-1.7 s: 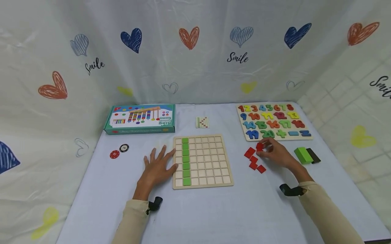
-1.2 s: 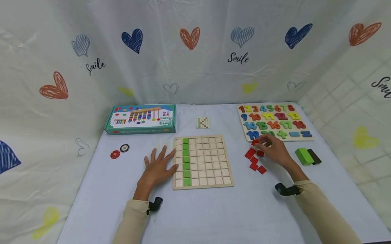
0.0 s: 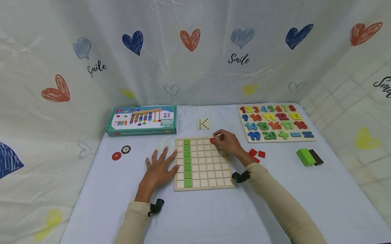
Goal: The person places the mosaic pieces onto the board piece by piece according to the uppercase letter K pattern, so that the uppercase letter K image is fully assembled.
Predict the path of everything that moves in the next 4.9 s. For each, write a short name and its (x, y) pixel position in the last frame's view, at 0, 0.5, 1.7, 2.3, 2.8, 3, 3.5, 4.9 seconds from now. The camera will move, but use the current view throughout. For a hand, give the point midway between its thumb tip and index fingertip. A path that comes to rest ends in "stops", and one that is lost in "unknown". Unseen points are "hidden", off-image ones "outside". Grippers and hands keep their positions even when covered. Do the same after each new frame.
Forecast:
red square mosaic tile: (253, 152) (253, 152) (253, 152) (253, 152) (253, 151) (253, 149) (227, 144) (207, 147)
right hand: (219, 139) (223, 138) (257, 155) (258, 154) (258, 152) (259, 151) (234, 143) (214, 146)

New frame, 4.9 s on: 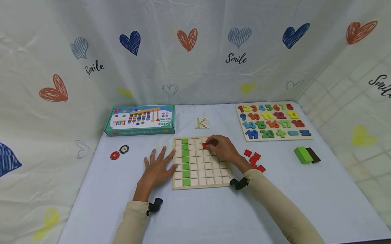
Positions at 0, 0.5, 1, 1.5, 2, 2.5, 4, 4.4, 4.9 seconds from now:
red square mosaic tile: (257, 156) (256, 155) (256, 155) (256, 155) (256, 155) (258, 154) (199, 152) stops
right hand: (212, 144) (239, 149) (260, 158) (260, 158) (260, 158) (262, 156) (203, 152) (211, 146) (258, 153)

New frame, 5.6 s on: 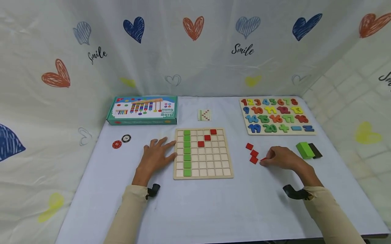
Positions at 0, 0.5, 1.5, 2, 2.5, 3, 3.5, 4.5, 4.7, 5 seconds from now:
red square mosaic tile: (263, 161) (264, 161) (198, 149) (194, 151) stops
red square mosaic tile: (249, 146) (249, 146) (249, 146) (249, 146) (249, 146) (249, 146) (249, 146) (249, 148) (248, 148) (239, 146)
right hand: (271, 164) (271, 164) (206, 149) (199, 150) (199, 149) (204, 146) (252, 145) (255, 150) (255, 150) (245, 147)

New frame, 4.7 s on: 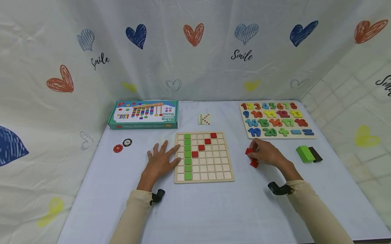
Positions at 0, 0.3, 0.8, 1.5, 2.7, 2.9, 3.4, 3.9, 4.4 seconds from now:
red square mosaic tile: (249, 151) (239, 149) (203, 160) stops
red square mosaic tile: (255, 157) (255, 157) (255, 157) (255, 157) (253, 156) (253, 156) (253, 155) (252, 152) (215, 164)
right hand: (255, 153) (245, 150) (209, 160) (206, 161) (257, 159) (257, 159) (257, 158) (258, 152) (222, 163)

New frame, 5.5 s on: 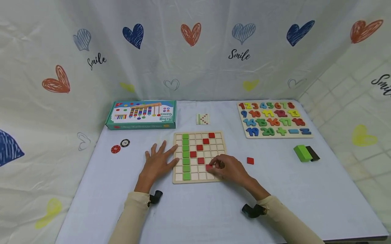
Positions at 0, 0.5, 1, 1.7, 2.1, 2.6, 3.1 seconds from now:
red square mosaic tile: (250, 161) (250, 161) (250, 161) (249, 160) (250, 160) (228, 161) hidden
right hand: (215, 169) (248, 157) (254, 162) (255, 163) (255, 162) (235, 162) unknown

